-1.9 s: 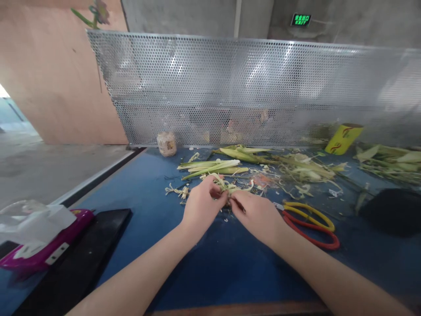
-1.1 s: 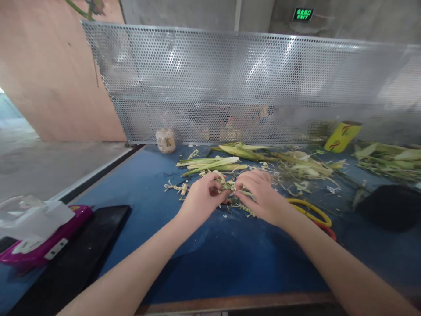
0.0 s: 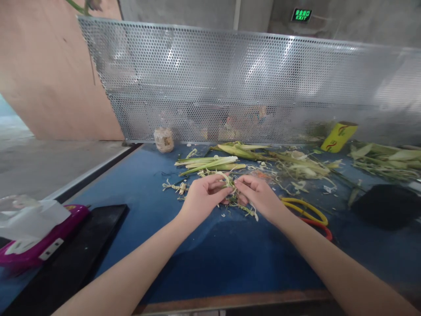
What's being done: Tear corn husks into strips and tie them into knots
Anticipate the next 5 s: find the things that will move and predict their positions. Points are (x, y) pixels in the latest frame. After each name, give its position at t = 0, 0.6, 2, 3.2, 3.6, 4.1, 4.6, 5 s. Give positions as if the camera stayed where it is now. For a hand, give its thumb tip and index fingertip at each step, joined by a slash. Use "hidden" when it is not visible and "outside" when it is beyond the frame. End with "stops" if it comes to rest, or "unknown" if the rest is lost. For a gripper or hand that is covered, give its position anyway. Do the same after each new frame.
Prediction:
thin pale corn husk strip: (232, 183) (234, 189) (236, 197) (231, 202) (234, 206) (230, 196) stops
left hand: (234, 189)/(234, 176) (232, 190)/(228, 177) (241, 204)/(219, 170) (244, 207)/(231, 195) (240, 208)/(223, 180) (234, 199)/(223, 171) (233, 199)/(227, 170) (232, 198)/(228, 170)
right hand: (233, 182)/(236, 191) (233, 182)/(235, 187) (236, 188)/(234, 190) (232, 195)/(229, 175) (249, 173)/(243, 165) (240, 192)/(225, 190) (235, 192)/(234, 194) (236, 192)/(236, 199)

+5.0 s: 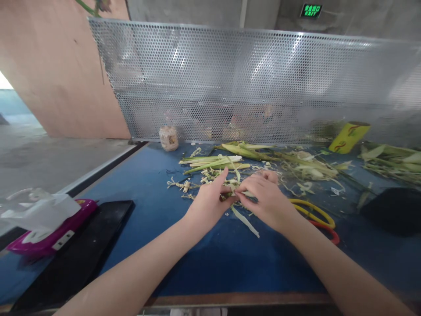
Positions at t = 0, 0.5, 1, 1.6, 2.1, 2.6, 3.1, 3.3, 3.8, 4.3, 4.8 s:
thin pale corn husk strip: (234, 192) (233, 191) (232, 191) (231, 190) (232, 189) (232, 189) (231, 188) (231, 188) (232, 188) (220, 169) (219, 173)
left hand: (236, 197)/(232, 169) (230, 197)/(228, 169) (231, 196)/(228, 168) (230, 195)/(226, 167) (233, 195)/(229, 168) (233, 195)/(228, 168) (231, 195)/(227, 168) (231, 194)/(225, 168) (230, 195)/(228, 169) (230, 175)/(221, 165) (225, 169)/(211, 158)
right hand: (240, 191)/(240, 197) (237, 194)/(238, 200) (236, 191)/(234, 195) (235, 190)/(230, 181) (236, 190)/(234, 186) (237, 191)/(231, 186) (238, 189)/(232, 183) (237, 192)/(232, 183) (234, 190)/(227, 185) (222, 204)/(224, 197) (223, 200)/(229, 214)

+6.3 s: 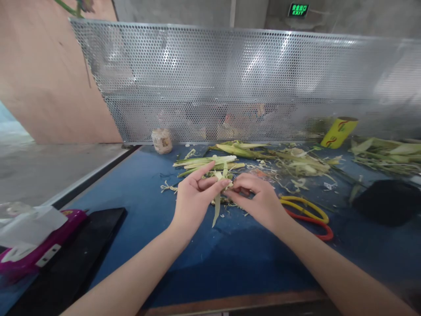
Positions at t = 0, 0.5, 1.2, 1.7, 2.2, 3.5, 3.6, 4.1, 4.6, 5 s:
thin pale corn husk strip: (224, 182) (225, 180) (228, 187) (226, 188) (228, 187) (228, 184) (228, 184) (230, 182) (237, 179) (229, 185)
left hand: (231, 181)/(215, 161) (232, 182)/(217, 162) (235, 187)/(223, 169) (230, 184)/(222, 172) (234, 187)/(227, 171) (217, 168)/(200, 153) (219, 169)/(201, 155) (220, 171)/(191, 151) (235, 194)/(215, 153) (240, 194)/(209, 150)
right hand: (227, 191)/(231, 197) (231, 187)/(233, 195) (248, 176)/(250, 194) (230, 186)/(233, 194) (227, 189)/(231, 206) (235, 179)/(234, 203) (236, 179)/(236, 203) (241, 177)/(240, 201) (247, 170)/(245, 190) (237, 180)/(242, 204)

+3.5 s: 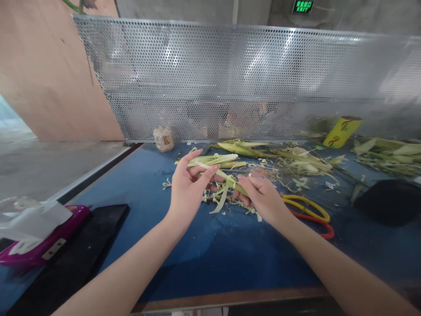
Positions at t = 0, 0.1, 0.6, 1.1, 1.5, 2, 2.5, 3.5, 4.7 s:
thin pale corn husk strip: (230, 182) (230, 181) (232, 180) (239, 177) (231, 182) (224, 181) (236, 189) (239, 188) (233, 188)
left hand: (219, 165)/(202, 150) (221, 166)/(203, 153) (222, 168)/(193, 149) (237, 191)/(217, 151) (242, 191)/(211, 147) (229, 176)/(202, 140) (238, 187)/(214, 147) (242, 198)/(212, 142) (239, 188)/(201, 145)
right hand: (237, 177)/(236, 200) (238, 177)/(238, 201) (242, 175)/(242, 198) (249, 168)/(246, 188) (239, 178)/(243, 201) (234, 185)/(230, 195) (237, 184)/(229, 200) (235, 188)/(229, 187) (233, 184)/(226, 190)

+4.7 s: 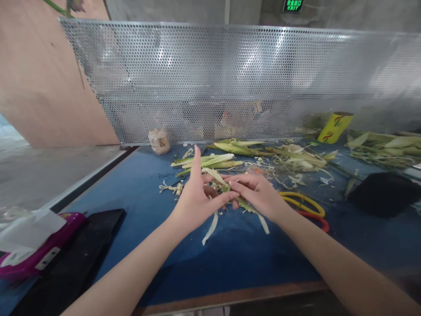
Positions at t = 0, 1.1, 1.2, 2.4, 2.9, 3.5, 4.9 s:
thin pale corn husk strip: (228, 188) (225, 187) (225, 188) (227, 184) (228, 184) (228, 187) (234, 181)
left hand: (233, 188)/(195, 146) (229, 182)/(208, 151) (226, 179)/(206, 149) (225, 183)/(203, 148) (216, 183)/(207, 151) (208, 186)/(208, 159) (170, 172)/(179, 160)
right hand: (228, 184)/(221, 190) (232, 184)/(232, 184) (229, 189)/(234, 200) (227, 189)/(226, 200) (231, 184)/(240, 203) (232, 186)/(248, 206) (248, 171)/(239, 170)

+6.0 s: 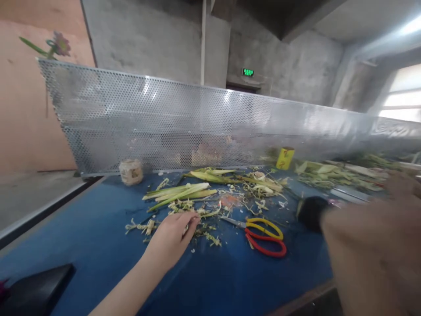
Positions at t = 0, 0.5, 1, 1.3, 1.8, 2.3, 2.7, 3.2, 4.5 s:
long wide green corn husk: (208, 176) (208, 176) (208, 176) (204, 177) (232, 191) (208, 253) (196, 249) (205, 261) (207, 265)
left hand: (196, 220)/(199, 219) (187, 224)/(195, 210) (191, 232)/(187, 240) (188, 234)/(186, 239) (187, 243)/(186, 248) (188, 212)/(176, 199) (184, 210)/(176, 201) (194, 215)/(188, 204) (192, 222)/(184, 203)

